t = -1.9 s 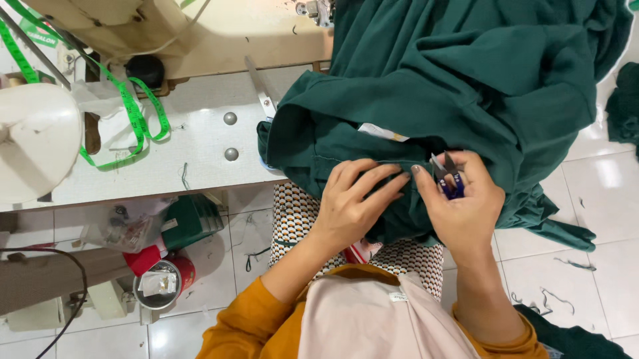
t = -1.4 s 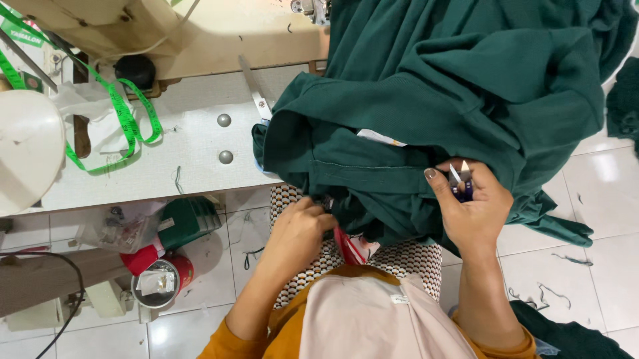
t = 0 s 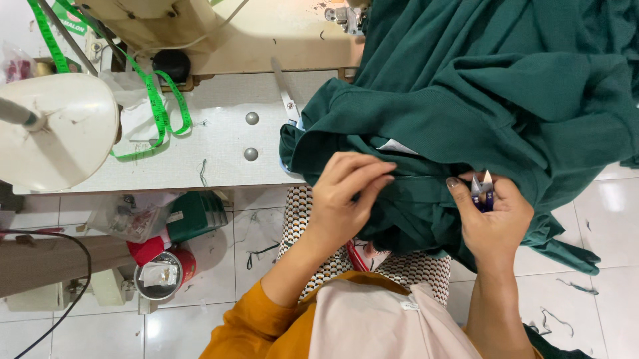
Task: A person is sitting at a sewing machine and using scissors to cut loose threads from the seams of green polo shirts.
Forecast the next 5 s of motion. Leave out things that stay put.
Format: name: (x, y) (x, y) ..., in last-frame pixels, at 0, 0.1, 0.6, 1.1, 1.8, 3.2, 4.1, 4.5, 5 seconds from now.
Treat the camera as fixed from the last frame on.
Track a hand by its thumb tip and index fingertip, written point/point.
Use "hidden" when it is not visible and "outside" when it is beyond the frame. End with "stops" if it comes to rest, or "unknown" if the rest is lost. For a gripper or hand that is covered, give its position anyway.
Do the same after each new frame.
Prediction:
small purple thread snips: (483, 192) (484, 193) (449, 215) (467, 189) (411, 197) (455, 193) (421, 204) (409, 197) (418, 201)
left hand: (384, 176)/(389, 169) (397, 173)/(404, 164) (393, 157)/(403, 165) (400, 176)/(405, 164) (394, 185)/(397, 185) (402, 191)/(401, 190) (397, 195)/(398, 195) (394, 198)/(393, 199) (320, 177)/(325, 180)
right hand: (455, 184)/(466, 185) (455, 184)/(467, 185) (433, 209)/(435, 203) (441, 184)/(442, 182) (407, 201)/(430, 216) (443, 194)/(443, 214) (419, 212)/(437, 219) (408, 208)/(426, 219) (409, 211)/(430, 217)

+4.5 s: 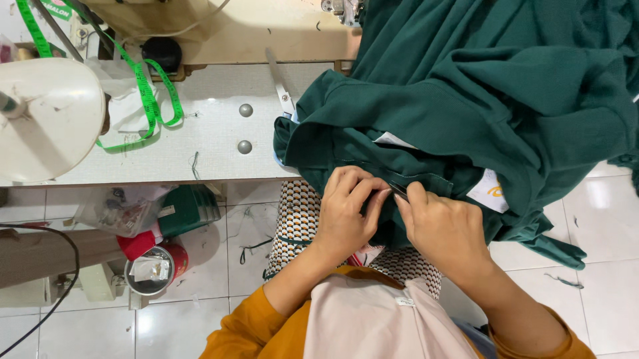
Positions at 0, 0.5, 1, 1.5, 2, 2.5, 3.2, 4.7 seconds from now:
dark green polo shirt: (441, 152) (440, 157) (422, 156) stops
small purple thread snips: (401, 192) (411, 197) (379, 176) (355, 185) (347, 185) (397, 166) (367, 188) (356, 174)
left hand: (387, 193)/(386, 194) (312, 172)/(317, 175) (317, 167)/(320, 165) (328, 180)/(330, 181) (329, 189)/(331, 197) (342, 187)/(338, 177) (330, 184)/(332, 186) (326, 175)/(325, 176)
right hand: (401, 203)/(419, 214) (401, 207)/(423, 213) (368, 183)/(382, 194) (355, 195)/(373, 203) (347, 194)/(366, 205) (387, 175)/(387, 202) (358, 196)/(378, 204) (352, 185)/(368, 187)

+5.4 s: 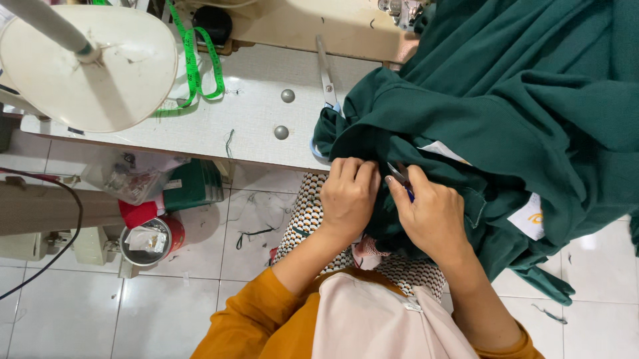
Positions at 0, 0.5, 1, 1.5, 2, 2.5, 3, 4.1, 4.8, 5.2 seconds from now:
dark green polo shirt: (473, 170) (474, 170) (474, 169) (474, 170) (474, 170) (483, 171) (486, 178) (495, 182) (496, 173) (533, 181)
small purple thread snips: (401, 177) (388, 181) (373, 181) (444, 184) (436, 204) (500, 171) (507, 216) (581, 305) (595, 192) outside
left hand: (375, 171)/(373, 172) (359, 179)/(360, 181) (360, 183)/(361, 183) (340, 196)/(346, 188) (343, 203)/(346, 203) (398, 210)/(392, 165) (420, 188)/(420, 185) (388, 226)/(390, 232) (323, 130)/(325, 157) (355, 197)/(363, 191)
right hand: (396, 182)/(404, 194) (383, 193)/(402, 196) (374, 194)/(389, 199) (429, 191)/(427, 212) (419, 208)/(439, 198) (467, 173)/(498, 200) (458, 219)/(469, 212) (546, 271)/(546, 266) outside/(614, 146) outside

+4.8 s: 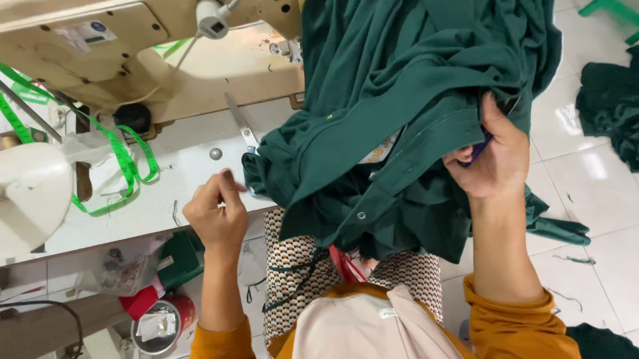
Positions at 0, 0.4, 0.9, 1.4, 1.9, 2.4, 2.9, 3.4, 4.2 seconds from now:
dark green polo shirt: (399, 160) (425, 157) (503, 254) (434, 128) (411, 110) (403, 119) (404, 126) (404, 130) (407, 130)
small purple thread snips: (475, 150) (620, 162) (579, 143) (544, 126) (514, 112) (480, 198) (522, 210) (420, 179) (402, 171)
left hand: (226, 179)/(242, 199) (288, 223)/(294, 215) (373, 293)/(370, 241) (288, 28)/outside (389, 161)/(383, 164) (338, 188)/(335, 190) (356, 191)/(353, 180) (376, 171)/(377, 172) (384, 179)/(386, 179)
right hand: (489, 103)/(472, 106) (512, 72)/(505, 63) unknown

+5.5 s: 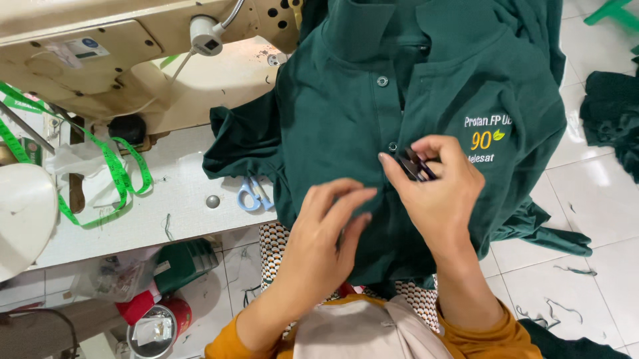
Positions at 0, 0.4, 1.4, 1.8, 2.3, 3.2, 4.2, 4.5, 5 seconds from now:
small purple thread snips: (416, 167) (420, 162) (408, 176) (411, 176) (437, 172) (440, 171) (429, 172) (431, 175) (431, 177)
left hand: (365, 223)/(372, 198) (392, 152)/(391, 145) (385, 157)/(389, 152) (387, 159)/(390, 158) (388, 159)/(392, 155) (391, 162)/(392, 156) (386, 155)/(386, 155) (391, 157)/(390, 155) (390, 156)/(393, 161)
right hand: (390, 160)/(420, 160) (414, 157)/(414, 155) (408, 157)/(406, 163) (408, 159)/(406, 167) (415, 165)/(408, 165) (404, 169)/(411, 163) (401, 172)/(408, 164) stops

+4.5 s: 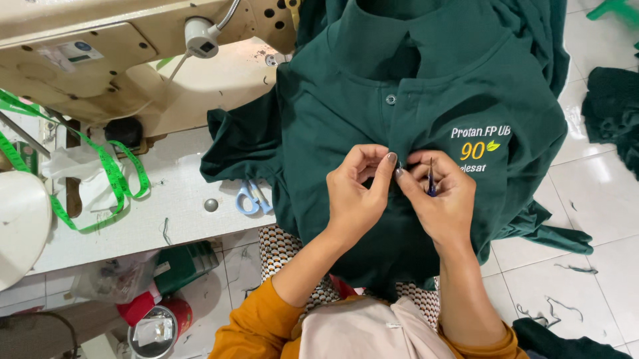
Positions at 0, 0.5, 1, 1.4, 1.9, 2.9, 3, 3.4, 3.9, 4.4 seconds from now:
small purple thread snips: (431, 179) (431, 182) (428, 182) (430, 179) (426, 183) (429, 181) (427, 183) (440, 177) (451, 133) (450, 151)
left hand: (391, 162)/(390, 160) (390, 161)/(393, 166) (385, 162)/(392, 175) (388, 162)/(390, 171) (382, 161)/(385, 174) (389, 161)/(389, 179) (389, 161)/(388, 180) (383, 164)/(386, 177) (380, 161)/(390, 143) (395, 113)/(398, 107)
right hand: (402, 177)/(410, 167) (397, 178)/(408, 169) (397, 184)/(408, 171) (398, 179)/(409, 170) (396, 181)/(407, 174) (398, 177)/(408, 173) (398, 177)/(407, 173) (407, 172)/(413, 168) (421, 125)/(432, 121) (426, 134)/(434, 138)

